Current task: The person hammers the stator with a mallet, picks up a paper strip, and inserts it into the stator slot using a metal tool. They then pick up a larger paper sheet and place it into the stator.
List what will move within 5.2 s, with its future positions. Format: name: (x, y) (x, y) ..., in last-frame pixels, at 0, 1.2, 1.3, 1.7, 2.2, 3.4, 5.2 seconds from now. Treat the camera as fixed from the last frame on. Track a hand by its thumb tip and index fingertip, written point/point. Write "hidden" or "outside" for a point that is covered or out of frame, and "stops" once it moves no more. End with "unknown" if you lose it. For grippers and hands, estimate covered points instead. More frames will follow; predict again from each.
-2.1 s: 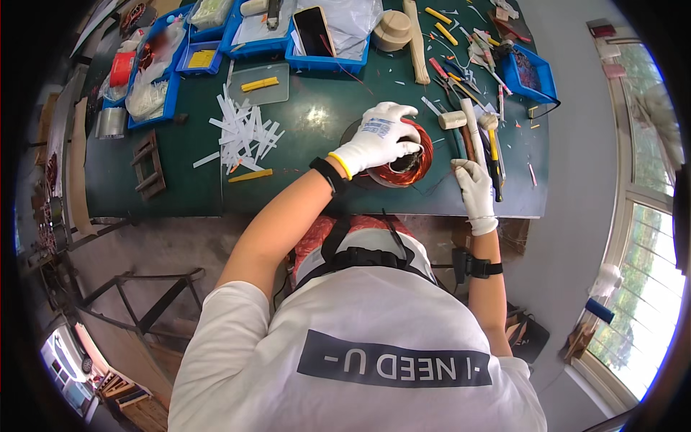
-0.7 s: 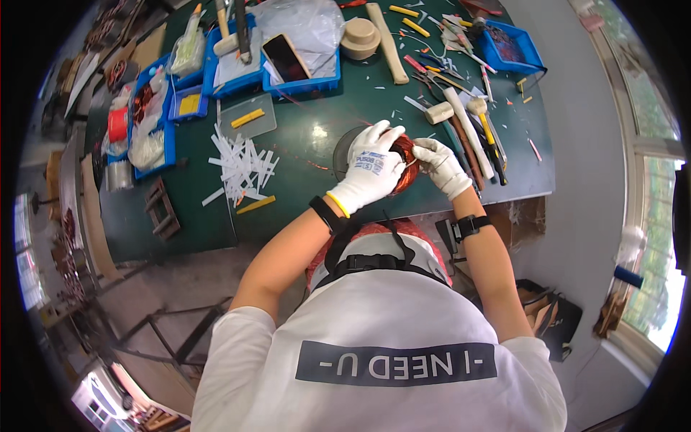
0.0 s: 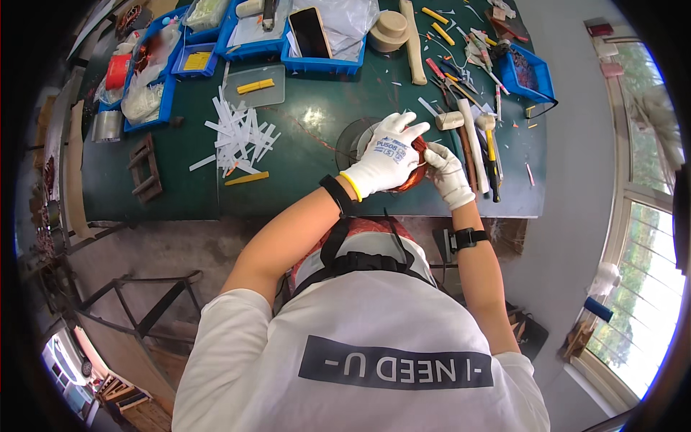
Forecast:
left hand: (419, 158)/(420, 153) (387, 137)/(386, 134) (386, 132)/(386, 130) (377, 144)/(377, 134) (385, 159)/(377, 154) (382, 129)/(379, 122) (380, 202)/(377, 172)
right hand: (426, 152)/(424, 146) (405, 138)/(404, 131) (407, 135)/(404, 128) (412, 150)/(409, 141) (418, 153)/(415, 145) (399, 139)/(396, 125) (493, 182)/(501, 177)

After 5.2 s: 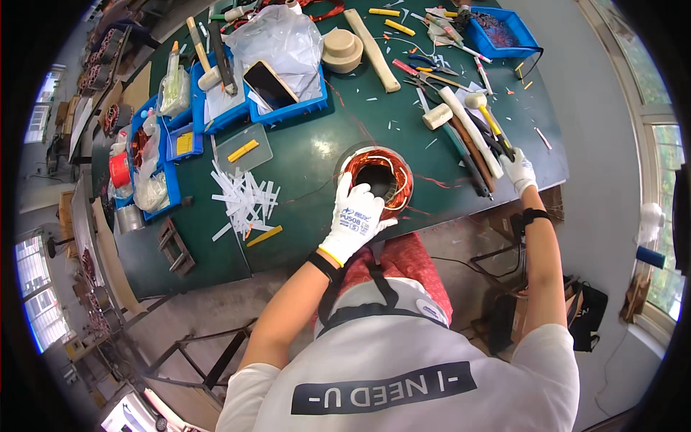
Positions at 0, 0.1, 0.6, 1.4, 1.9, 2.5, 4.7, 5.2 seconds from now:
stator with copper windings: (375, 181) (371, 183) (375, 183) (378, 183) (376, 186) (361, 197) (364, 192) (355, 189)
yellow-handled mallet: (492, 124) (493, 117) (418, 201) (481, 168) (414, 199) (400, 176) (381, 225) (370, 219)
left hand: (388, 226)/(375, 198) (388, 228)/(375, 200) (391, 221)/(346, 173) (381, 219)/(351, 166) (390, 221)/(343, 177) (360, 235)/(329, 172) (375, 232)/(318, 185) (361, 233)/(326, 167)
right hand: (504, 158)/(510, 149) (503, 159)/(504, 156) (466, 272)/(474, 217) (470, 236)/(482, 193) (439, 267)/(432, 231) (460, 275)/(443, 251) (442, 275)/(438, 244) (439, 271)/(425, 238)

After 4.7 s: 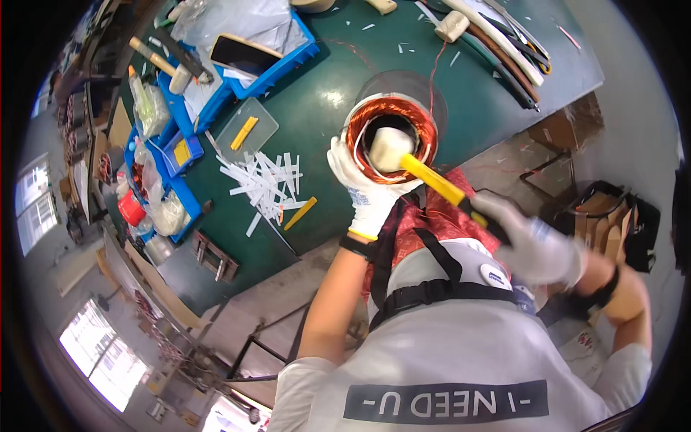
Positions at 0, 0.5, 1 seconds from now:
stator with copper windings: (393, 134) (382, 134) (391, 119)
yellow-handled mallet: (437, 181) (424, 171) (434, 154)
left hand: (419, 177)/(336, 143) (403, 183)/(338, 119) (417, 157)/(346, 109)
right hand: (516, 220)/(502, 180) (512, 216)/(487, 176) (513, 226)/(489, 175)

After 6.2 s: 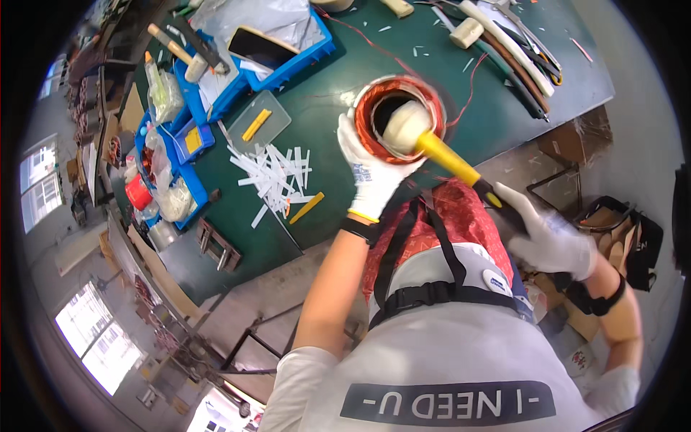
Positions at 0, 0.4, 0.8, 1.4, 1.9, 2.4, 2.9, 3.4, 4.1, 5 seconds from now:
stator with copper windings: (398, 120) (395, 116) (395, 119) (395, 121) (400, 133) (416, 136) (429, 115) (427, 99) (403, 105) (411, 130)
yellow-handled mallet: (450, 162) (579, 60) (553, 62) (537, 40) (538, 46) stops
white plastic stick: (509, 46) (509, 46) (509, 46) (509, 46) (492, 36) (450, 122) (515, 84) (494, 73) (503, 52) (484, 95)
left hand: (423, 156)/(344, 115) (417, 153)/(348, 108) (394, 182)/(352, 148) (364, 103)/(361, 88) (349, 122)/(333, 105) (381, 111)/(369, 98) (431, 195)/(413, 146) (407, 134)/(408, 112) (397, 139)/(388, 130) (402, 182)/(366, 136)
right hand: (528, 213)/(510, 165) (567, 151)/(568, 93) (555, 155)/(550, 124) (551, 84)/(555, 80) (516, 76)/(518, 65) (500, 159)/(501, 130) (513, 158)/(525, 130) (504, 148)/(514, 122) (491, 142)/(508, 113) (483, 174)/(495, 150)

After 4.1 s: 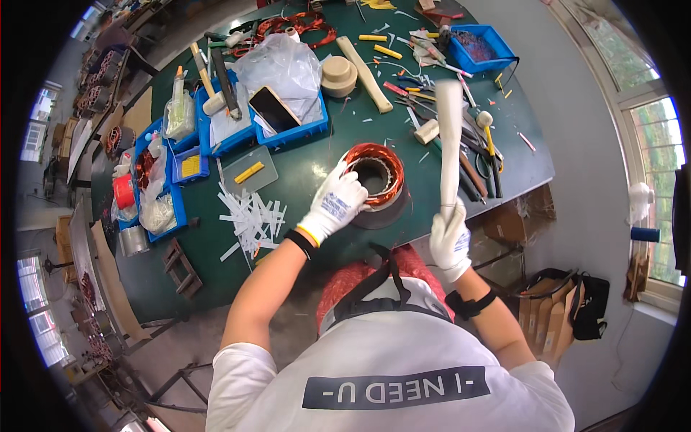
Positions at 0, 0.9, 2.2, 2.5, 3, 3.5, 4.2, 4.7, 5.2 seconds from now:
stator with copper windings: (374, 181) (376, 202) (386, 201) (385, 201) (381, 204) (383, 206) (381, 199) (375, 202) (371, 194)
white plastic stick: (449, 149) (433, 179) (428, 157) stops
flat yellow tapered tool: (274, 252) (274, 252) (276, 262) (286, 212) (303, 163) stops
left hand: (364, 207)/(358, 199) (361, 242)/(342, 199) (296, 285)/(294, 273) (300, 233)/(300, 218) (371, 250)/(339, 197) (399, 161)/(402, 167) (338, 230)/(323, 170) (436, 236)/(453, 214) (406, 216)/(413, 191)
right hand: (435, 216)/(451, 195) (426, 240)/(439, 223) (413, 235)/(422, 203) (394, 246)/(406, 203) (400, 179)/(396, 174) (421, 139)/(403, 132) (406, 221)/(417, 163) (378, 212)/(375, 200) (396, 217)/(398, 203)

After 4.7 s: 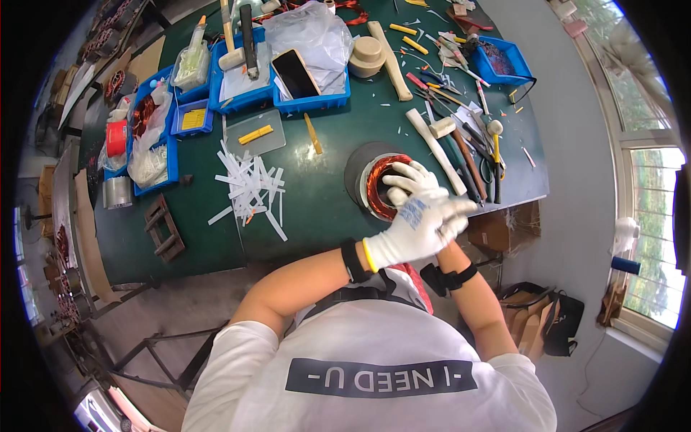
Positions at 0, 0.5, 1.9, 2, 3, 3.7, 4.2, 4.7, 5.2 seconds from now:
stator with copper windings: (387, 184) (383, 174) (395, 194) (393, 186) (373, 164) (366, 179) (375, 174) stops
left hand: (451, 223)/(472, 203) (417, 201)/(427, 178) (348, 207)/(351, 208) (347, 204)/(351, 206) (401, 187)/(386, 185) (388, 214)/(371, 202) (358, 180)/(335, 157) (305, 254)/(307, 253) (284, 266)/(291, 272)
right hand: (391, 193)/(388, 181) (408, 200)/(412, 187) (376, 217)/(387, 198) (375, 213)/(385, 194) (412, 175)/(401, 174) (394, 186)/(389, 183) (380, 162)/(390, 157) (441, 263)/(444, 260) (401, 343)/(404, 343)

